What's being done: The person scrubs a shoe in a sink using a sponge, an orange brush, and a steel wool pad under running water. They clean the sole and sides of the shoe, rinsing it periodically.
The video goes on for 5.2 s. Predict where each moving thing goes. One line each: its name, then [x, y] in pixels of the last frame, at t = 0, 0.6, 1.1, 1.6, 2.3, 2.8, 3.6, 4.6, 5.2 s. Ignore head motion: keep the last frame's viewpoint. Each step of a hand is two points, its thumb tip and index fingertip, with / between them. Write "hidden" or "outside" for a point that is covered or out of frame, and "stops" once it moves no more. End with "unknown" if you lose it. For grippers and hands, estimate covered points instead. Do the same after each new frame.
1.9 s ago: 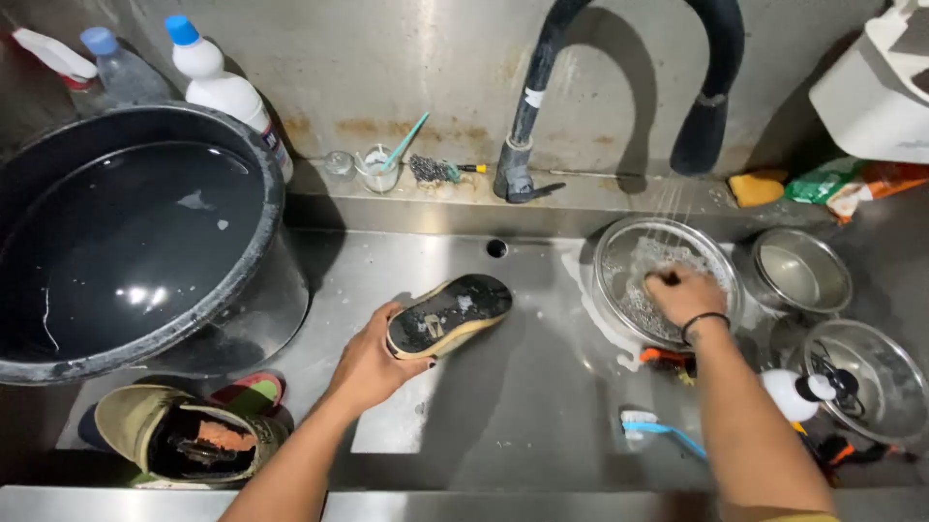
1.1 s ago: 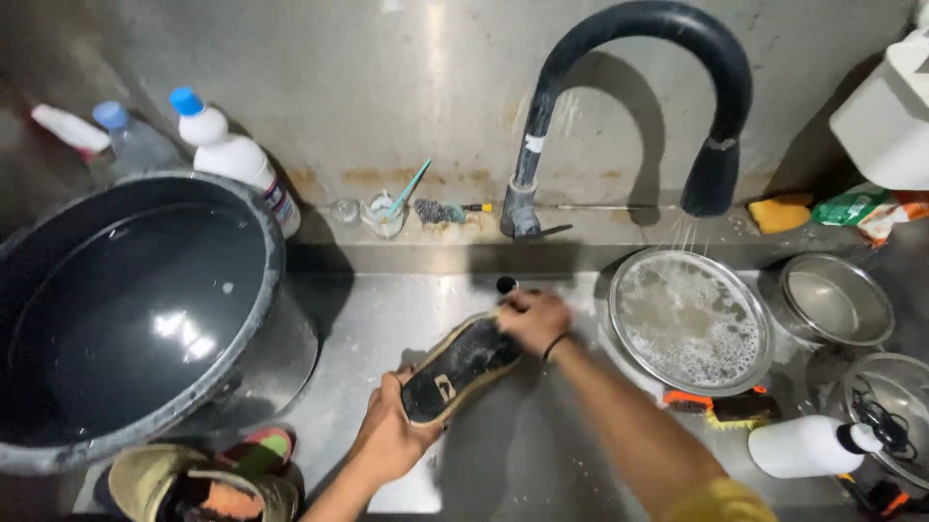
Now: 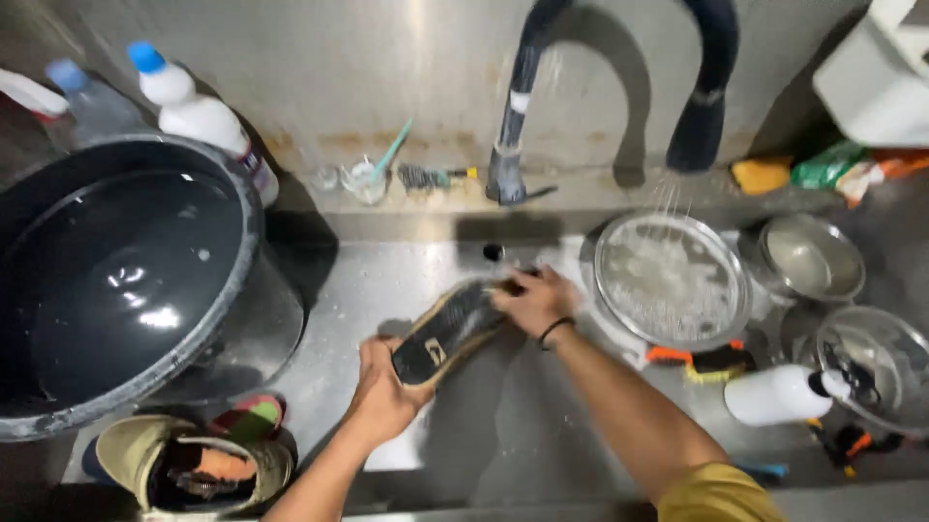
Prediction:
small wooden brush with yellow bristles: [515, 284] [482, 279] [475, 276] [455, 340] [501, 301] [485, 288] [455, 358] [507, 266] [502, 284]
left hand: [437, 384]/[401, 347] [441, 378]/[403, 334] [452, 369]/[418, 322] [446, 378]/[417, 327] [457, 402]/[425, 340] [450, 390]/[423, 336] [440, 384]/[419, 329] [444, 359]/[425, 326] [453, 379]/[429, 331]
right hand: [491, 295]/[511, 274] [466, 296]/[472, 272] [453, 286]/[474, 264] [457, 335]/[483, 311] [485, 318]/[498, 287] [475, 293]/[475, 275] [446, 372]/[444, 354] [504, 268]/[504, 278] [496, 285]/[495, 281]

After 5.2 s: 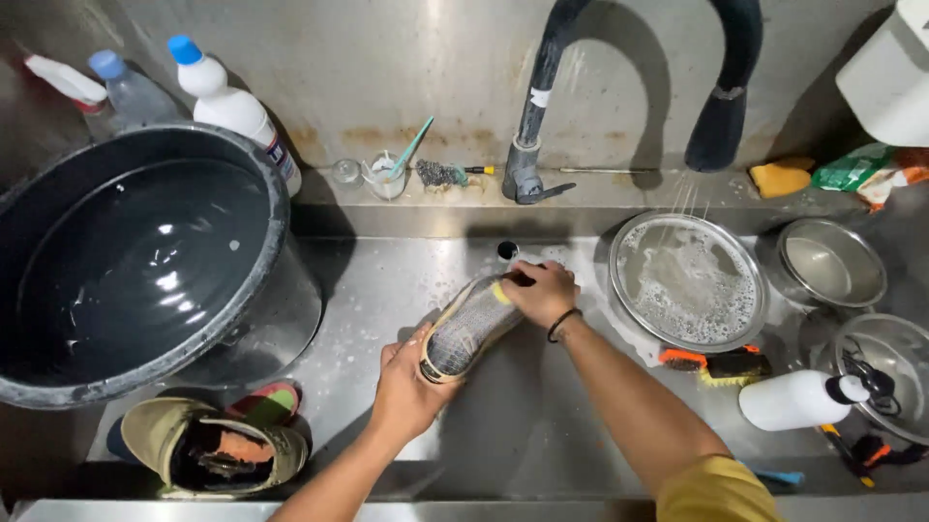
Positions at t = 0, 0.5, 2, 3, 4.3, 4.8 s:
olive sneaker with black sole and tan rim: [472, 325] [460, 334] [452, 338] [456, 337] [440, 357] [431, 346]
small wooden brush with yellow bristles: [514, 283] [484, 327] [474, 312] [484, 360] [526, 300] [620, 281]
left hand: [463, 374]/[440, 326] [454, 385]/[434, 329] [431, 383]/[423, 328] [452, 393]/[452, 336] [397, 424]/[419, 363] [483, 350]/[479, 320]
right hand: [508, 283]/[506, 280] [479, 329]/[482, 327] [467, 327]/[472, 312] [485, 364]/[487, 332] [519, 297]/[531, 307] [620, 275]/[620, 265]

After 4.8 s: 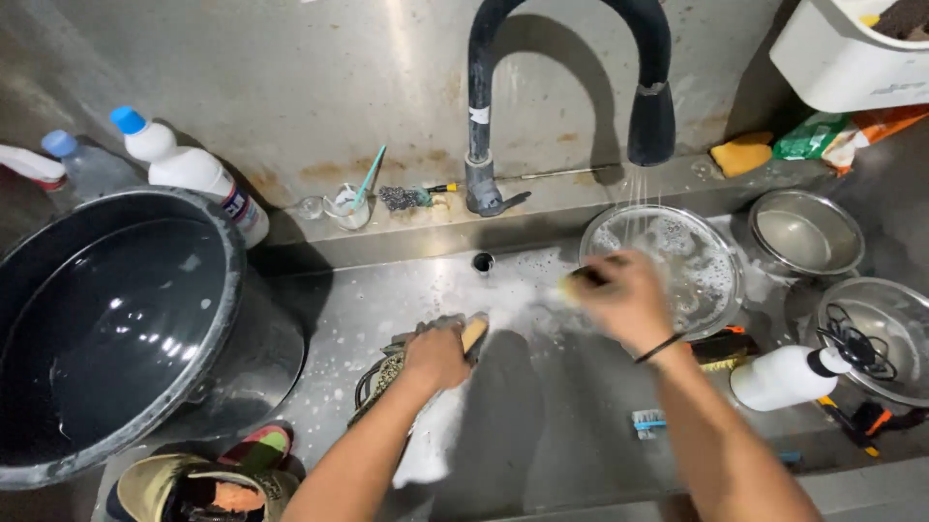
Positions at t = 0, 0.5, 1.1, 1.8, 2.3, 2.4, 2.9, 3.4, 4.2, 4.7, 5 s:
olive sneaker with black sole and tan rim: [414, 365] [430, 341] [431, 349] [416, 348] [426, 348] [427, 351] [431, 333] [430, 318] [439, 358] [425, 341] [419, 337]
small wooden brush with yellow bristles: [586, 278] [515, 305] [648, 283] [483, 311] [575, 284] [648, 272] [530, 304] [507, 305] [638, 389] stops
orange-handled wire brush: [721, 335] [721, 335] [721, 335] [721, 335] [721, 335] [721, 335] [721, 335] [721, 335] [721, 335] [683, 343] [678, 356]
left hand: [465, 363]/[460, 333] [460, 358]/[452, 319] [422, 356]/[410, 318] [390, 395]/[366, 383] [404, 419]/[366, 344] [458, 390]/[430, 315] [477, 353]/[469, 296] [455, 339]/[424, 297] [405, 386]/[374, 326] [396, 390]/[368, 341] [400, 387]/[382, 322]
right hand: [585, 273]/[586, 263] [505, 304]/[509, 282] [625, 278]/[641, 266] [472, 314]/[472, 302] [567, 291]/[574, 272] [622, 273]/[649, 256] [526, 307]/[532, 290] [499, 307]/[506, 289] [799, 376]/[781, 357] [706, 354]/[709, 361] [700, 360]/[702, 363]

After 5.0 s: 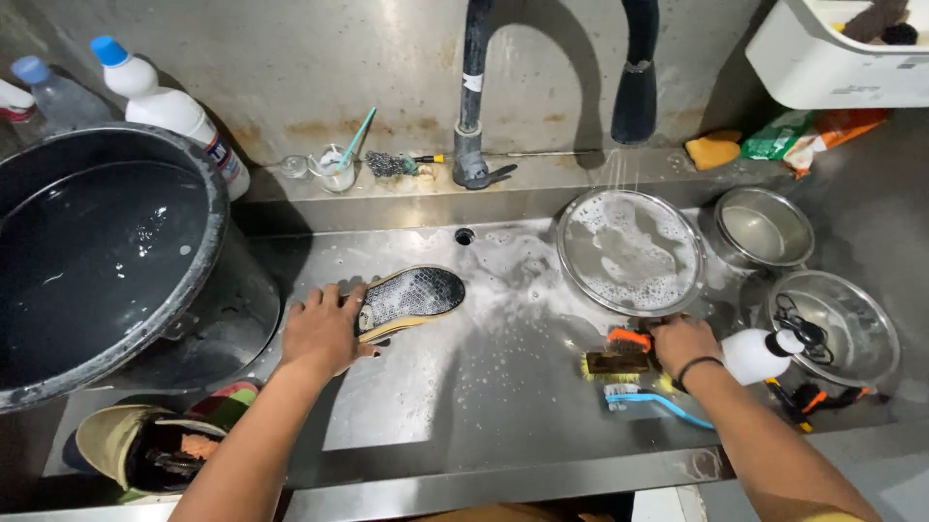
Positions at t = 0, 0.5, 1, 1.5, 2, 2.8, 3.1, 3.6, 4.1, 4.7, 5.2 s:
olive sneaker with black sole and tan rim: [396, 303] [395, 303] [390, 309] [365, 305] [324, 328] [307, 331] stops
orange-handled wire brush: [642, 338] [640, 275] [631, 80] [339, 113] [438, 303] [381, 287] [368, 282] [372, 288] [387, 301] [400, 303] [374, 277]
black gooseneck faucet spout: [640, 20] [640, 20] outside outside [300, 43] stops
left hand: [374, 350]/[359, 286] [392, 338]/[372, 281] [395, 336]/[378, 282] [371, 327]/[350, 288] [368, 337]/[329, 281] [348, 332]/[305, 298] stops
right hand: [661, 342]/[663, 346] [644, 287]/[649, 282] [603, 110]/[605, 89] [331, 140]/[317, 61] [423, 314]/[435, 287] [383, 290]/[374, 285] [372, 279]/[365, 279] [386, 284]/[379, 286] [403, 306]/[399, 311] [415, 310]/[405, 308] [378, 272]/[370, 266]

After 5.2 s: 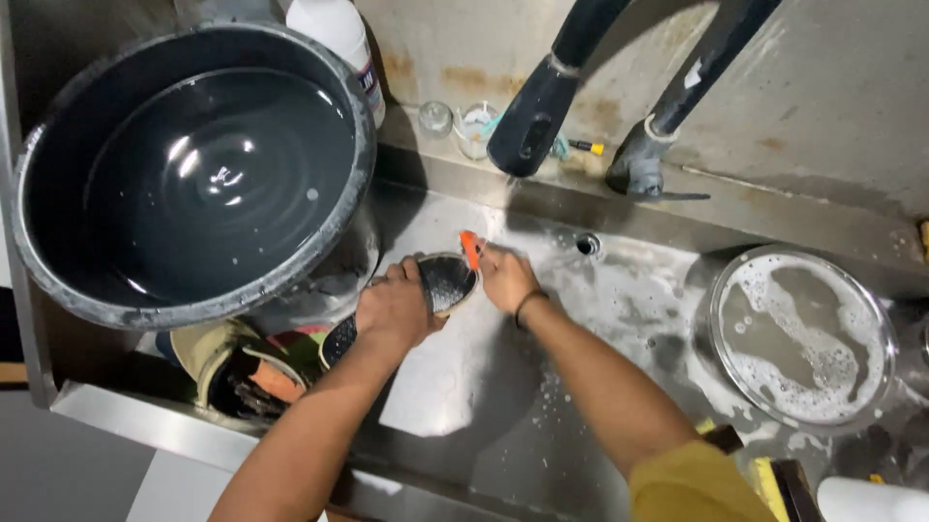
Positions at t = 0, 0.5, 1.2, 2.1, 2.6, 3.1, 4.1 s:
olive sneaker with black sole and tan rim: [401, 307] [403, 310] [407, 314] [406, 313] [411, 317] [408, 315] [415, 321]
orange-handled wire brush: [476, 258] [487, 284] [482, 287] [469, 280] [462, 263] [467, 277] [484, 299]
left hand: [442, 321]/[405, 266] [446, 320]/[410, 274] [445, 325]/[407, 278] [447, 324]/[411, 273] [451, 327]/[414, 274] [440, 310]/[413, 273] [433, 294]/[413, 276]
right hand: [486, 258]/[477, 247] [493, 302]/[488, 277] [489, 310]/[483, 283] [486, 298]/[470, 261] [471, 263]/[462, 249] [479, 289]/[471, 275] [496, 310]/[493, 319]

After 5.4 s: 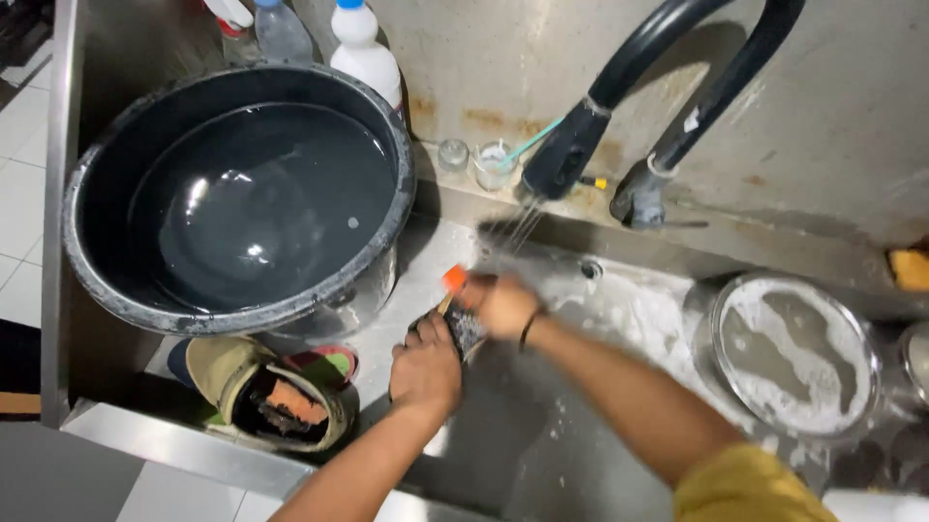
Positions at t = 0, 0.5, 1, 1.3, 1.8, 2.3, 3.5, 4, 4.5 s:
olive sneaker with black sole and tan rim: [443, 341] [444, 339] [457, 328] [453, 331] [466, 323] [462, 323] [464, 317] stops
orange-handled wire brush: [463, 283] [460, 283] [496, 273] [486, 282] [512, 272] [490, 312] [516, 298] [496, 322] [514, 286]
left hand: [442, 352]/[431, 315] [446, 352]/[432, 315] [457, 382]/[431, 315] [465, 375]/[431, 316] [464, 373]/[434, 315] [464, 368]/[432, 310] [465, 361]/[433, 310] stops
right hand: [454, 297]/[461, 305] [453, 299]/[454, 304] [492, 285]/[493, 291] [485, 291]/[490, 300] [511, 268]/[512, 266] [501, 321]/[491, 336] [520, 304]/[518, 306] [500, 331]/[500, 345] [518, 288]/[516, 299]

